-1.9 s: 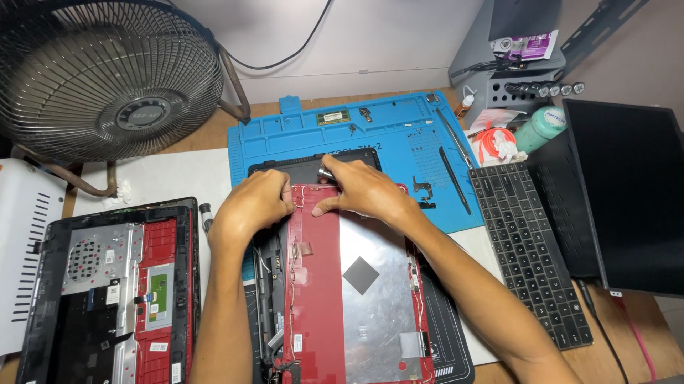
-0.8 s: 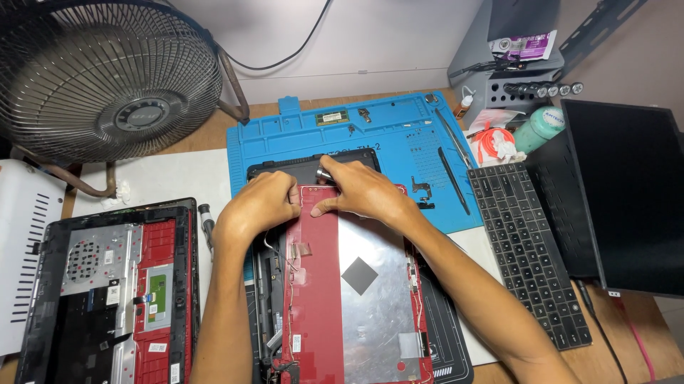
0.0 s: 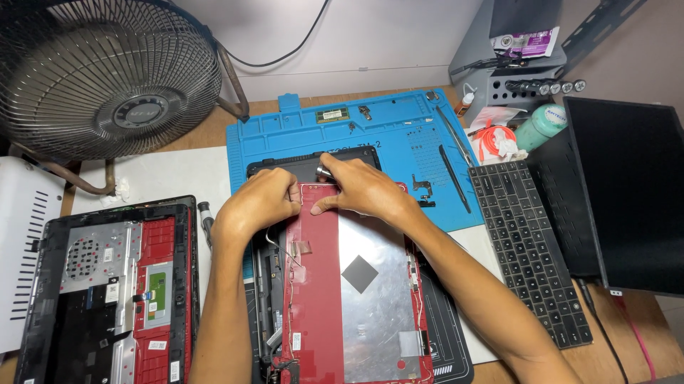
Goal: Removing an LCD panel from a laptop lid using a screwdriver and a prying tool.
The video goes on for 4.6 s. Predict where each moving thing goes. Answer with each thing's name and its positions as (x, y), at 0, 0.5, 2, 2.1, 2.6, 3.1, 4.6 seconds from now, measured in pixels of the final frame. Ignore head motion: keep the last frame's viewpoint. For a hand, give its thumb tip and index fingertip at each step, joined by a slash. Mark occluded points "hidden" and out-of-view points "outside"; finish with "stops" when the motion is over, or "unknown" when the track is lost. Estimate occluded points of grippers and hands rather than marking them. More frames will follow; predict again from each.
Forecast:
silver-capped precision screwdriver: (326, 173) (328, 173) (327, 173) (327, 173) (323, 174) (325, 174) (354, 160)
left hand: (299, 210)/(289, 213) (295, 207)/(288, 210) (294, 186)/(288, 186) (288, 193)/(280, 192) (295, 203)/(284, 197) (291, 190)/(285, 195) (291, 193)/(289, 189)
right hand: (315, 217)/(324, 180) (322, 208)/(331, 182) (323, 207)/(328, 182) (322, 206)/(328, 181) (317, 209)/(325, 183) (317, 208)/(323, 183) (347, 174)/(350, 178)

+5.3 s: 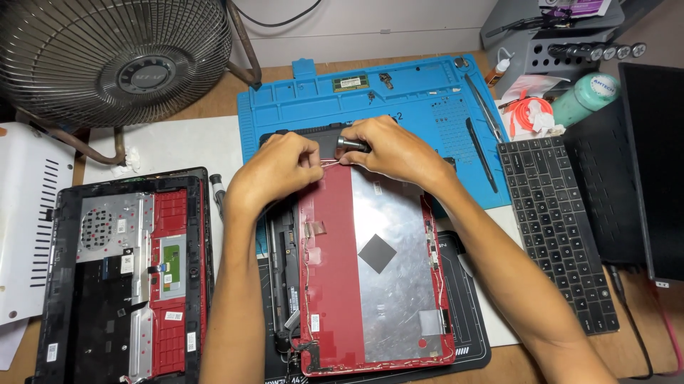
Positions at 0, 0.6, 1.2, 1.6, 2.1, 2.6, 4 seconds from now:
red laptop lid with foil lining: (370, 259) (371, 261) (372, 260) (369, 255) (372, 239) (380, 216) (351, 234)
silver-capped precision screwdriver: (354, 145) (358, 143) (362, 154) (389, 122) (441, 92) (443, 85) (342, 344)
left hand: (319, 171)/(312, 179) (320, 133)/(322, 148) (322, 172)/(315, 158) (298, 182)/(298, 168) (282, 175)/(276, 171) (289, 242)/(276, 231) (320, 374)/(316, 354)
right hand: (348, 162)/(339, 153) (352, 156)/(349, 153) (353, 177)/(351, 172) (374, 132)/(365, 125) (416, 98)/(417, 105) (438, 94)/(424, 117) (309, 376)/(303, 348)

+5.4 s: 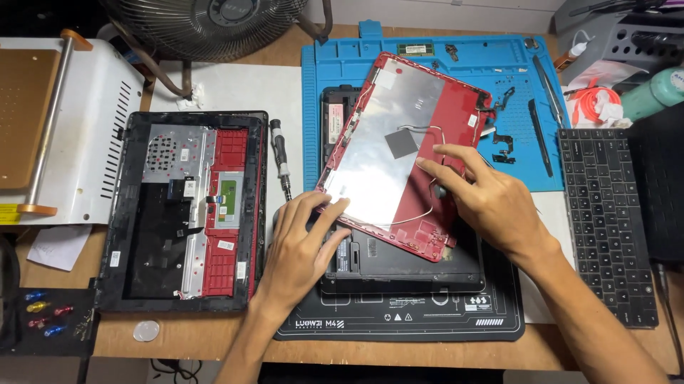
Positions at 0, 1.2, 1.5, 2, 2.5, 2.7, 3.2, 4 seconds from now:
silver-capped precision screwdriver: (440, 191) (373, 226) (376, 228) (379, 219) (363, 208) (369, 201) (355, 220) (360, 212)
left hand: (348, 232)/(348, 205) (337, 230)/(342, 217) (337, 230)/(342, 215) (337, 230)/(339, 213) (339, 230)/(340, 215) (339, 231)/(340, 214) (338, 230)/(334, 204) (333, 189)/(331, 164)
right hand: (461, 175)/(431, 167) (389, 228)/(389, 219) (389, 239)/(391, 218) (390, 233)/(385, 217) (372, 219)/(371, 214) (369, 214)/(369, 206) (362, 231)/(364, 224) (365, 221)/(364, 216)

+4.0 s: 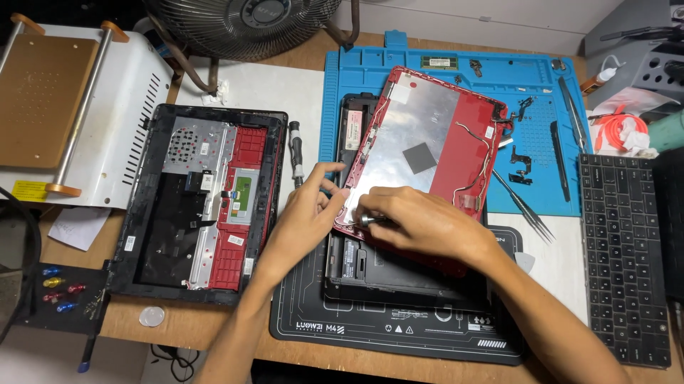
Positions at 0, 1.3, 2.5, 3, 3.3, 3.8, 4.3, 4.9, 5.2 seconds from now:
red laptop lid with foil lining: (425, 165) (423, 169) (424, 195) (424, 197) (423, 212) (430, 253) (427, 257) (428, 253) (430, 251)
silver-capped precision screwdriver: (370, 220) (417, 187) (522, 116) (506, 120) (498, 123) (491, 106) (529, 99) (538, 142) (541, 126)
left hand: (344, 195)/(344, 170) (357, 168)/(366, 158) (350, 174)/(344, 206) (409, 107)/(410, 92) (408, 115)/(411, 107) (411, 157)/(435, 112) (420, 161)/(430, 131) (440, 150)/(434, 131) (450, 152)/(444, 133)
right hand: (373, 229)/(373, 224) (412, 198)/(407, 196) (507, 121)/(502, 112) (490, 129)/(496, 113) (482, 134)/(490, 132) (488, 119)/(474, 113) (521, 106)/(524, 113) (524, 169)/(527, 162) (515, 151)/(518, 134)

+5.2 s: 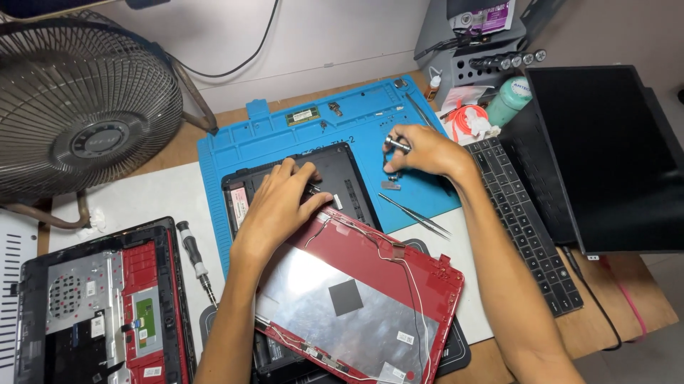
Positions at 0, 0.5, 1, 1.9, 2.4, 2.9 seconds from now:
red laptop lid with foil lining: (353, 291) (352, 291) (352, 291) (341, 277) (334, 252) (358, 220)
silver-capped precision screwdriver: (399, 144) (386, 81) (360, 119) (283, 147) (285, 141) (279, 155)
black metal hinge bracket: (392, 178) (367, 99) (360, 101) stops
left hand: (325, 200)/(315, 184) (363, 135)/(362, 117) (303, 170)/(309, 149) (279, 180)/(283, 186) (255, 169)/(265, 169) (251, 198)/(256, 196)
right hand: (387, 172)/(386, 155) (371, 94)/(374, 84) (362, 134)/(349, 124) (279, 170)/(281, 151) (280, 160)/(286, 144) (273, 181)/(278, 163)

